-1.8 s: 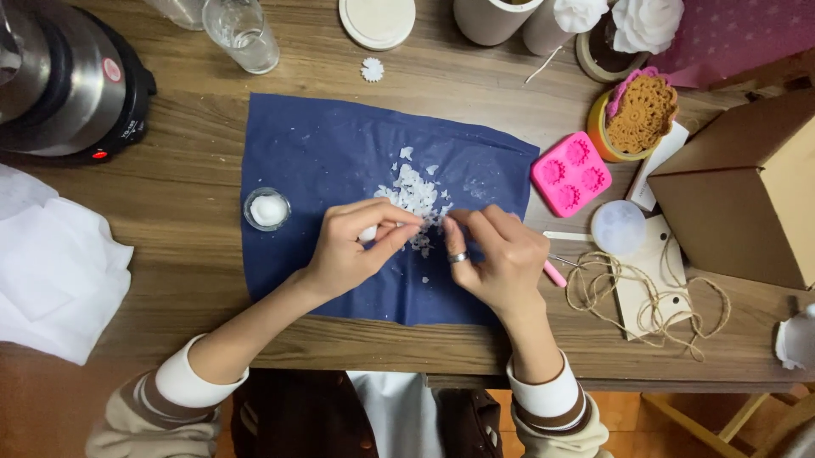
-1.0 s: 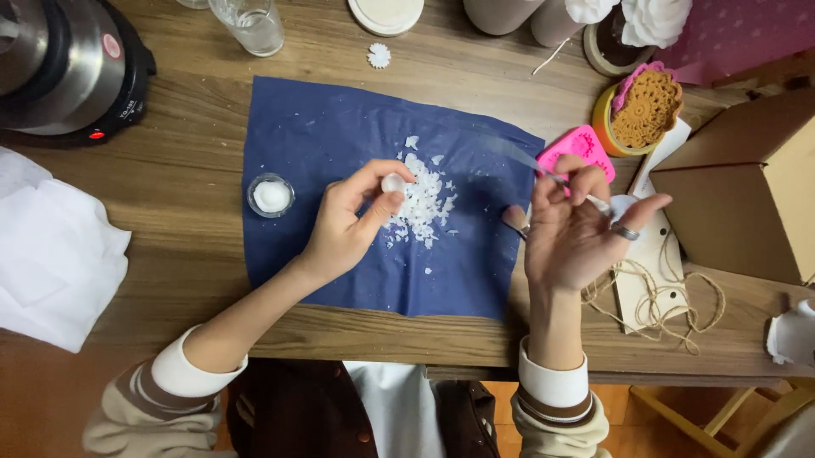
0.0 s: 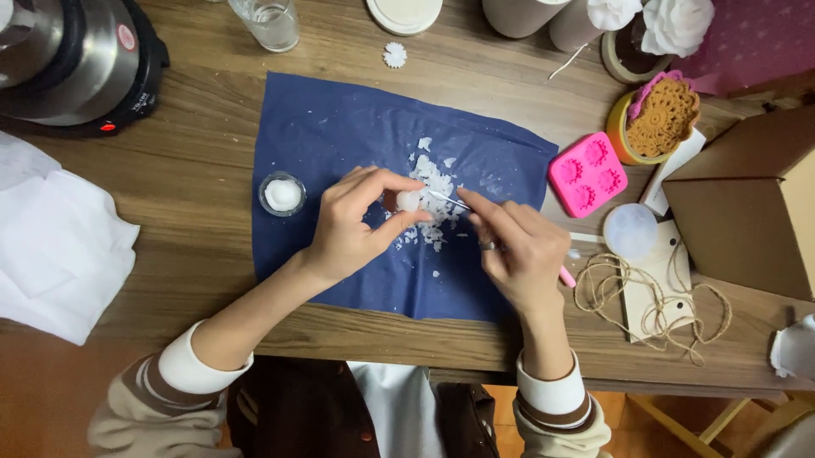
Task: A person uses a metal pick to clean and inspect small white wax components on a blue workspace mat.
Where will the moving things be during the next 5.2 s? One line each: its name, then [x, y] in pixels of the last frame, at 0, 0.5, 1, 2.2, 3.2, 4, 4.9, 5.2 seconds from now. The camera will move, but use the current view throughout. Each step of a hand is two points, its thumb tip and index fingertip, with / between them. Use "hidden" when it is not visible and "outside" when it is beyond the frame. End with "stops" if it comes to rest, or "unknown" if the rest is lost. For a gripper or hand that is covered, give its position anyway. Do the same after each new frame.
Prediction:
thin metal pick: [499, 221] [505, 241] [509, 248] [515, 249] [514, 245] [505, 246] [514, 236] [517, 241]
small white wax cup: [407, 200] [413, 207] [423, 223] [418, 219] [416, 209] [415, 223] [422, 208] [424, 218]
left hand: [428, 207]/[423, 183] [417, 204]/[422, 196] [428, 214]/[433, 211] [419, 217]/[433, 230] [426, 216]/[427, 194] [421, 232]/[420, 216] [422, 215]/[416, 212] [427, 228]/[438, 202]
right hand: [470, 213]/[460, 199] [460, 220]/[458, 224] [459, 226]/[461, 233] [467, 228]/[463, 232] [472, 220]/[470, 215] [458, 229]/[456, 232] [466, 218]/[477, 226] [463, 222]/[473, 228]

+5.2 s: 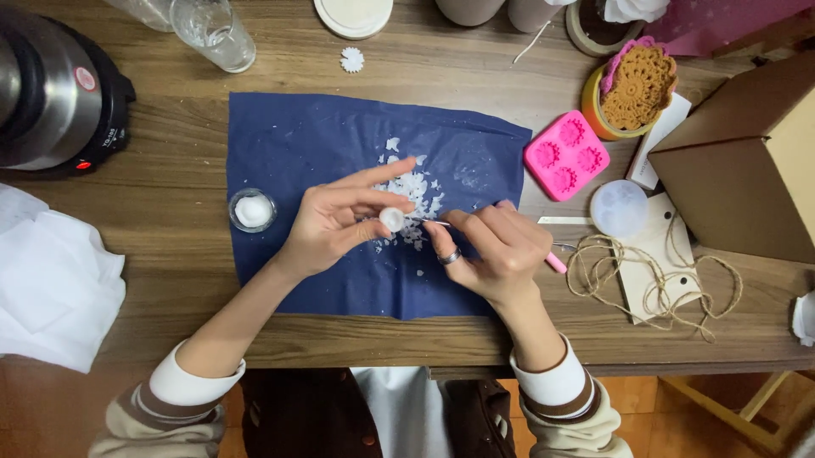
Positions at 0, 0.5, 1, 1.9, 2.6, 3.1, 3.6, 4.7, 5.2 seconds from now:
small white wax cup: [392, 219] [395, 216] [400, 227] [391, 217] [391, 222] [383, 215] [395, 234] [367, 209] [390, 199]
left hand: [396, 229]/[405, 201] [399, 224]/[404, 201] [400, 225]/[418, 216] [393, 218]/[407, 207] [392, 221]/[410, 212] [382, 217]/[402, 205] [400, 235]/[420, 232] [394, 205]/[397, 212] [388, 213]/[407, 182]
right hand: [432, 219]/[444, 224] [434, 218]/[441, 215] [430, 235]/[443, 229] [419, 235]/[428, 236] [423, 235]/[425, 230] [426, 229]/[442, 233] [415, 240]/[427, 243] [431, 215]/[441, 220] [428, 215]/[428, 218]

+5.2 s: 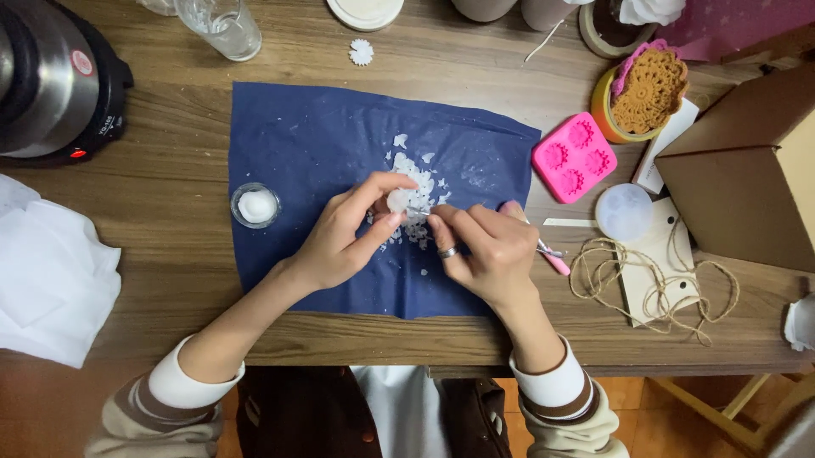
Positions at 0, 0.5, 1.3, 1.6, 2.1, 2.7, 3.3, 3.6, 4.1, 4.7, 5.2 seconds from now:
thin metal pick: [486, 232] [490, 237] [494, 236] [497, 235] [499, 243] [492, 244] [491, 233] [486, 233] [484, 234] outside outside
small white wax cup: [399, 200] [404, 210] [399, 217] [395, 201] [404, 213] [395, 220] [375, 218] [363, 220] [371, 220] hidden hidden
left hand: [396, 213]/[416, 182] [405, 216]/[417, 200] [397, 211]/[413, 214] [393, 198]/[408, 195] [403, 211]/[415, 203] [388, 208]/[415, 215] [412, 231]/[411, 216] [410, 215]/[412, 219] [395, 216]/[407, 209] [421, 218]/[410, 218] [429, 241]/[408, 245]
right hand: [436, 216]/[435, 219] [438, 218]/[438, 222] [442, 220]/[442, 220] [446, 215]/[444, 218] [445, 217]/[449, 216] [439, 237]/[441, 231] [436, 219]/[443, 218] [435, 219]/[437, 220] [444, 219]/[441, 214] outside/[46, 160] outside

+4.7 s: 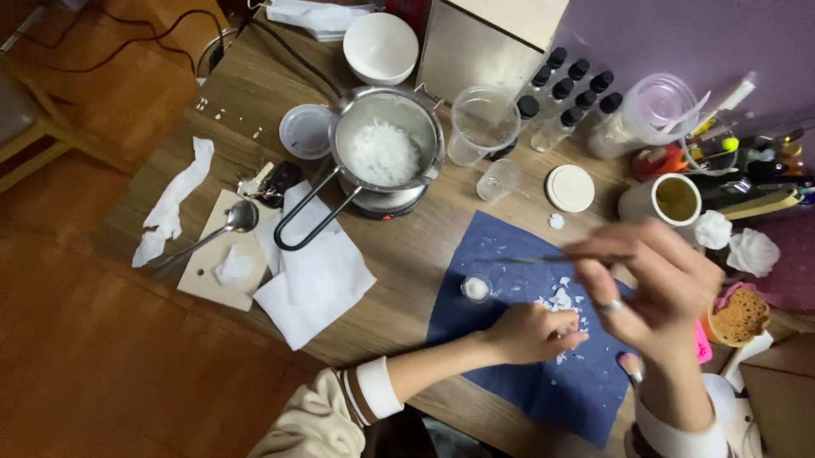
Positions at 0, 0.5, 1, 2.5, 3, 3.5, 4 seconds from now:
thin metal pick: [567, 260] [404, 134] [408, 121] [662, 312] [665, 319] [669, 363] [645, 383]
small white wax cup: hidden hidden hidden hidden [532, 303] [542, 319] [558, 341]
left hand: [583, 336]/[566, 333] [566, 355]/[544, 353] [562, 356]/[553, 354] [569, 298]/[580, 312] [572, 318]/[575, 317] [564, 322]/[566, 326] [584, 350]/[580, 357]
right hand: [587, 257]/[569, 257] [415, 124]/[407, 124] [423, 106]/[414, 110] [749, 309]/[731, 307] [736, 338]/[719, 332] [741, 341]/[716, 349] [693, 350]/[663, 370]

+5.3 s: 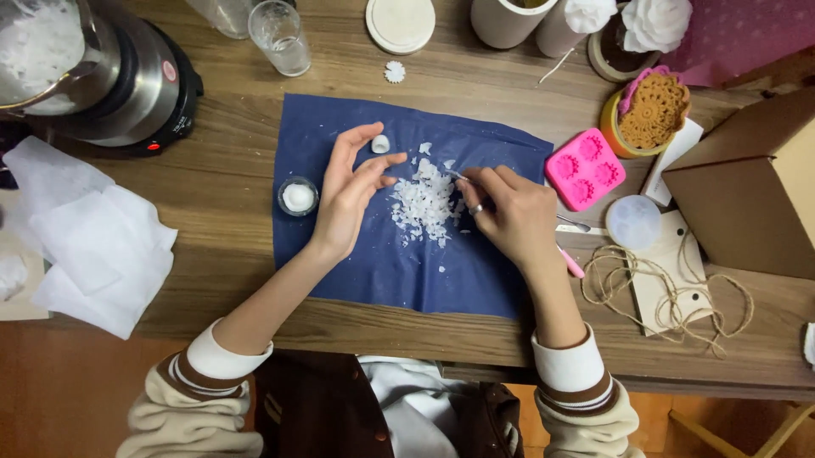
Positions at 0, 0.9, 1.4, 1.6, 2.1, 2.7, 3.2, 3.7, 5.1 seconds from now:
thin metal pick: [516, 200] [503, 189] [507, 199] [499, 192] stops
small glass jar with white wax: [297, 196] [390, 186] [396, 212] [424, 235] [446, 218] [452, 226] [448, 230] [442, 218] [440, 208]
left hand: [379, 163]/[378, 133] [426, 202]/[401, 159] [426, 228]/[405, 208] [444, 251]/[438, 232] [450, 235]/[438, 202] [457, 248]/[440, 207] [428, 230]/[431, 209] [434, 224]/[436, 206] [422, 217]/[419, 215]
right hand: [463, 181]/[466, 178] [494, 168]/[503, 162] [475, 178]/[489, 152] [469, 246]/[453, 178] [456, 231]/[457, 193] [473, 228]/[459, 207] [480, 232]/[459, 209] [486, 231]/[455, 213] [482, 214]/[455, 191]

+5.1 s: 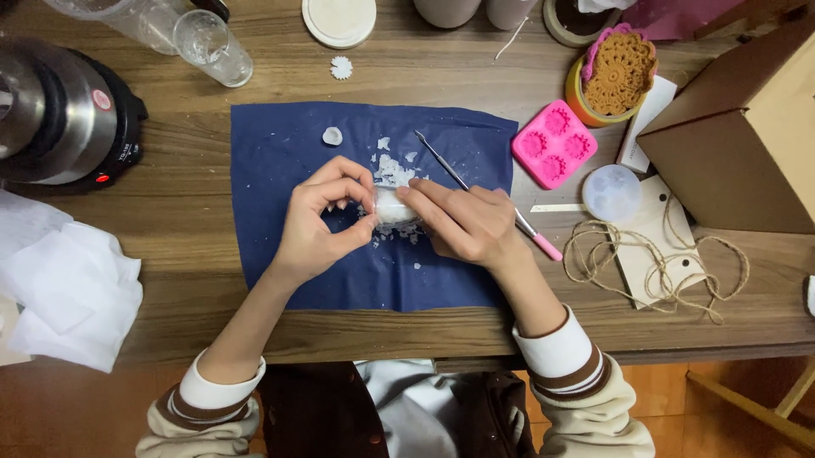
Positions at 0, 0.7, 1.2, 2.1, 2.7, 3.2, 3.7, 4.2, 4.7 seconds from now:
thin metal pick: [460, 181] [460, 181] [460, 181] [460, 181] [460, 181] [460, 181] [462, 183] [488, 181] [447, 219]
small glass jar with white wax: [397, 206] [404, 197] [364, 219] [378, 241] [377, 237] [378, 233] [368, 224] [357, 220] [350, 223]
left hand: [378, 218]/[373, 217] [381, 238]/[379, 169] [378, 211]/[368, 195] [403, 229]/[392, 225] [409, 226]/[392, 218] [402, 222]/[385, 213] [401, 221]/[362, 206] [391, 211]/[362, 201] [379, 196]/[353, 206]
right hand: [434, 209]/[403, 189] [414, 212]/[411, 175] [407, 227]/[408, 193] [397, 227]/[397, 229] [383, 248]/[384, 239] [382, 244]/[386, 233] [452, 174]/[465, 162] [478, 173]/[487, 171] [485, 207]/[447, 211]

